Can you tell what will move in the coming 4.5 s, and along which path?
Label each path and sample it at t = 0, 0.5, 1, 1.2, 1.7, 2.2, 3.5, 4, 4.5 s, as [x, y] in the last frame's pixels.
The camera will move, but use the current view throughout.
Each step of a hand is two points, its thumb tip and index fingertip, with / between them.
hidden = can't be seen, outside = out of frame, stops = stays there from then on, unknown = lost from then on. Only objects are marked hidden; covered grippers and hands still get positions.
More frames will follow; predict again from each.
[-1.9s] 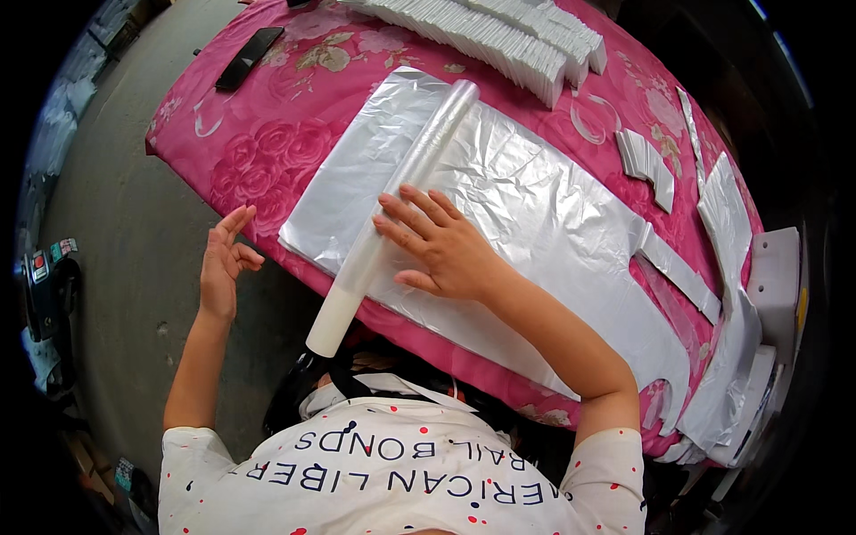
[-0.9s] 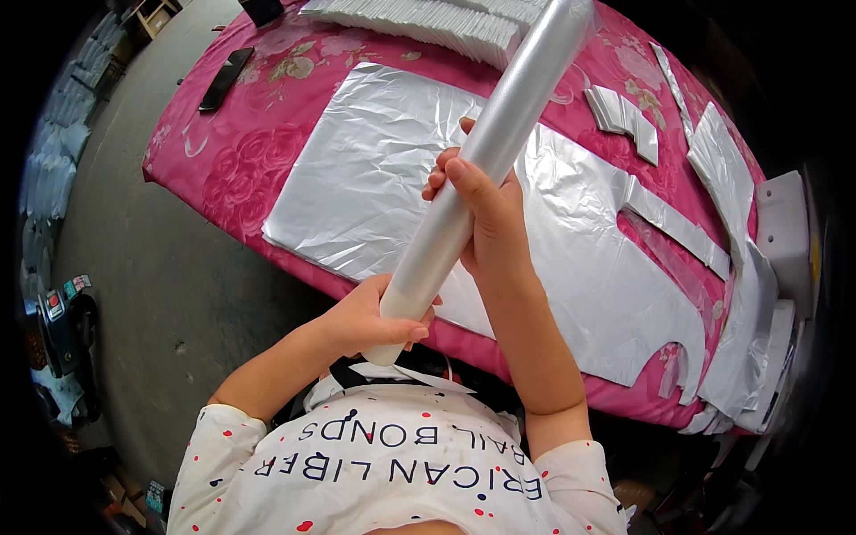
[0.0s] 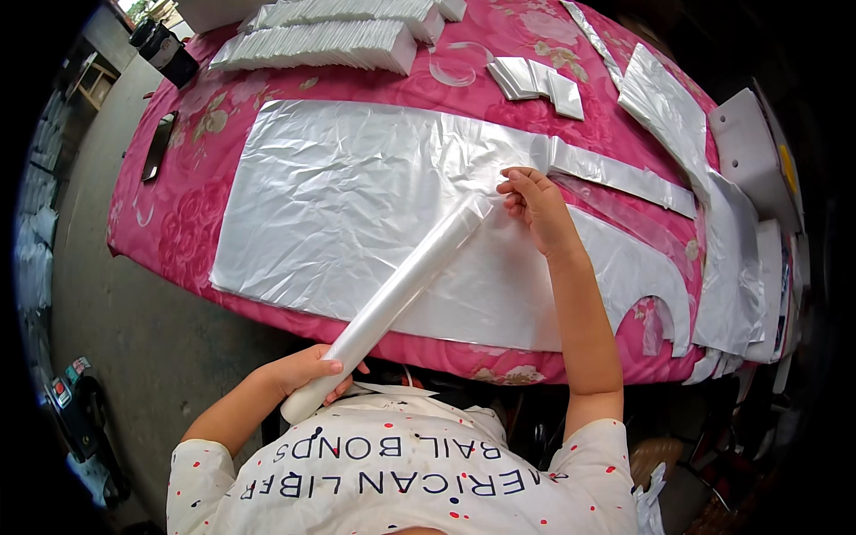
white plastic tube: [391, 302] [386, 310] [370, 347] [410, 357] [452, 248] [451, 254] [478, 169] stops
translucent plastic apron: [415, 274] [410, 283] [525, 256] [495, 256] [482, 231] [471, 237] [460, 275] [453, 313] [465, 238]
left hand: [341, 367]/[364, 372] [335, 380]/[361, 378] [280, 410]/[302, 397] [305, 378]/[321, 355] [431, 363]/[464, 307] [424, 378]/[468, 333] [424, 371]/[455, 353] [428, 345]/[455, 308] [444, 288]/[443, 230]
right hand: [510, 173]/[503, 175] [480, 212]/[481, 218] [609, 182]/[605, 187] [571, 171]/[569, 177] [517, 158]/[518, 164] [498, 278]/[493, 241] [510, 241]/[491, 203] [474, 324]/[463, 302] [480, 263]/[481, 277]

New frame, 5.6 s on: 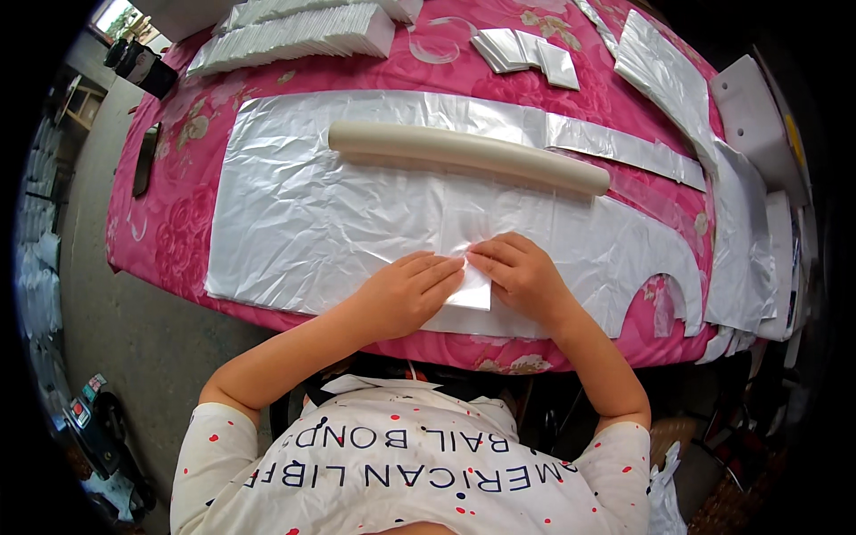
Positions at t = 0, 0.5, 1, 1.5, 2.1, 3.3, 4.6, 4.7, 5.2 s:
white plastic tube: [471, 152] [471, 152] [471, 152] [471, 152] [471, 152] [483, 185] [496, 253] [497, 259] [501, 259]
translucent plastic apron: [468, 267] [461, 240] [465, 236] [467, 246] [398, 349] [556, 64] stops
translucent plastic apron: [425, 217] [425, 217] [425, 217] [425, 217] [425, 217] [425, 217] [425, 217] [425, 217] [496, 229]
left hand: [430, 295]/[460, 268] [438, 270]/[427, 220] [451, 263]/[441, 199] [487, 294]/[464, 208] [390, 369]/[410, 321] [439, 313]/[454, 255] unknown
right hand: [490, 274]/[473, 255] [481, 248]/[483, 255] [477, 239]/[488, 259] [483, 264]/[500, 259] [462, 331]/[459, 282] [544, 239]/[550, 204] [627, 255]/[643, 235] [659, 262]/[671, 247] [662, 275]/[670, 280]

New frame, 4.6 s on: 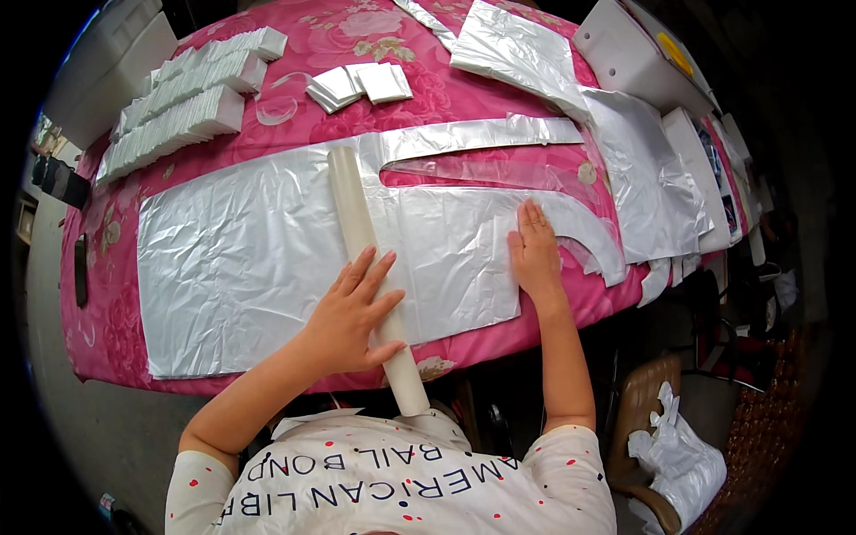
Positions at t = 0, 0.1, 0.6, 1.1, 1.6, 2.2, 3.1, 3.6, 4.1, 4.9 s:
white plastic tube: [372, 276] [374, 281] [377, 280] [378, 281] [378, 281] [385, 282] [372, 283] [372, 283] [372, 283] [189, 317]
translucent plastic apron: [334, 254] [334, 254] [340, 255] [340, 267] [316, 267] [309, 257] [301, 249] [302, 245] [283, 246] [243, 271]
right hand: [514, 234]/[525, 209] [555, 228]/[564, 209] [551, 239]/[560, 241] [408, 301]/[412, 270] [473, 302]/[489, 300] [397, 393]/[416, 384] [505, 86]/[488, 70] [206, 275]/[205, 245] [389, 280]/[382, 235] [225, 352]/[200, 326]

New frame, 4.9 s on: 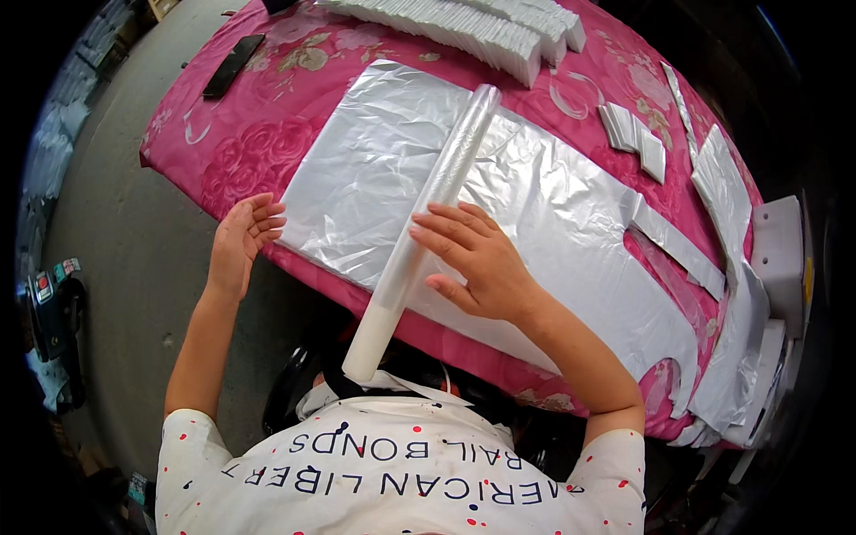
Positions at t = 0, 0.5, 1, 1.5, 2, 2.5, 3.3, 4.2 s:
white plastic tube: [424, 227] [324, 171] [439, 190] [530, 231] [533, 234] [533, 228] [456, 303] [475, 357]
translucent plastic apron: [435, 201] [351, 134] [462, 152] [554, 198] [557, 201] [564, 195] [490, 281] [555, 262]
left hand: [248, 203]/[272, 194] [312, 293]/[278, 242] [389, 331]/[410, 303] [474, 337]/[467, 310] [486, 340]/[481, 322] [475, 294]/[466, 267] [385, 362]/[403, 365] [361, 345]/[389, 315]
right hand: [421, 282]/[406, 236] [294, 173]/[299, 136] [434, 149]/[439, 123] [532, 200]/[531, 175] [524, 219]/[515, 190] [492, 237]/[502, 218] [571, 222]/[564, 229] [636, 206]/[631, 213]

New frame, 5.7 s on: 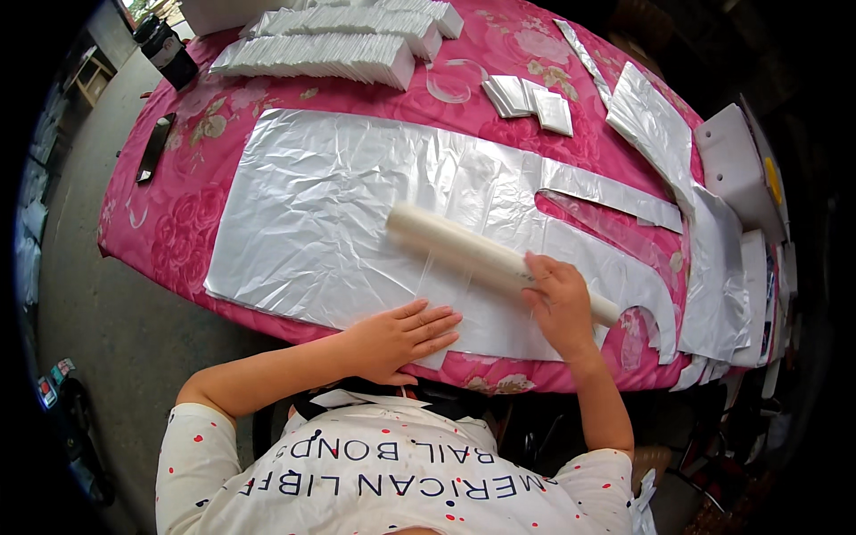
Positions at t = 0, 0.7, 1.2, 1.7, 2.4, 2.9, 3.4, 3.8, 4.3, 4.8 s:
white plastic tube: [502, 263] [470, 170] stops
translucent plastic apron: [452, 274] [446, 276] [438, 317] [453, 245] [455, 243] [457, 243] [450, 300] [443, 257] stops
left hand: [416, 378]/[454, 336] [415, 384]/[448, 361] [414, 360]/[441, 330] [426, 272]/[429, 238] [449, 315]/[447, 255] [430, 275]/[447, 250] [417, 312]/[437, 274] [427, 263]/[405, 216] [461, 294]/[451, 228] [458, 303]/[439, 227]
right hand: [528, 294]/[530, 255] [491, 206]/[479, 174] [461, 328]/[442, 302] [468, 271]/[467, 278] [466, 280]/[479, 257] [483, 265]/[462, 242] [471, 298]/[464, 286] [462, 258]/[470, 278] [463, 257]/[472, 278] [470, 277]/[480, 257]

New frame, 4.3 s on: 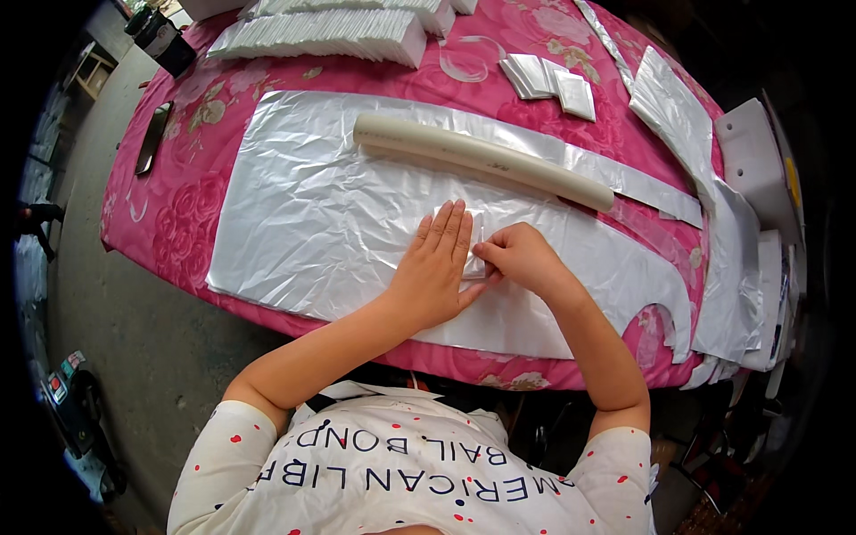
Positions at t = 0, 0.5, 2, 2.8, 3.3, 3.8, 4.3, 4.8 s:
white plastic tube: [487, 158] [487, 158] [487, 158] [538, 275] [551, 286] [556, 293] [533, 282] [534, 285]
translucent plastic apron: [468, 246] [464, 245] [592, 117] stops
translucent plastic apron: [408, 214] [408, 214] [408, 214] [408, 214] [495, 241] [437, 236] [429, 224] [434, 223]
left hand: [476, 286]/[467, 216] [473, 296]/[454, 216] [381, 349]/[391, 329] [512, 336]/[535, 272] [525, 348]/[548, 288] [387, 249]/[388, 255] [344, 213]/[352, 183] [490, 304]/[502, 253]
right hand: [479, 247]/[488, 269] [485, 269]/[496, 247] [556, 149]/[564, 125] [647, 304]/[667, 288] [646, 318]/[645, 320] [494, 390]/[507, 359] [486, 387]/[508, 381] [504, 357]/[516, 366]

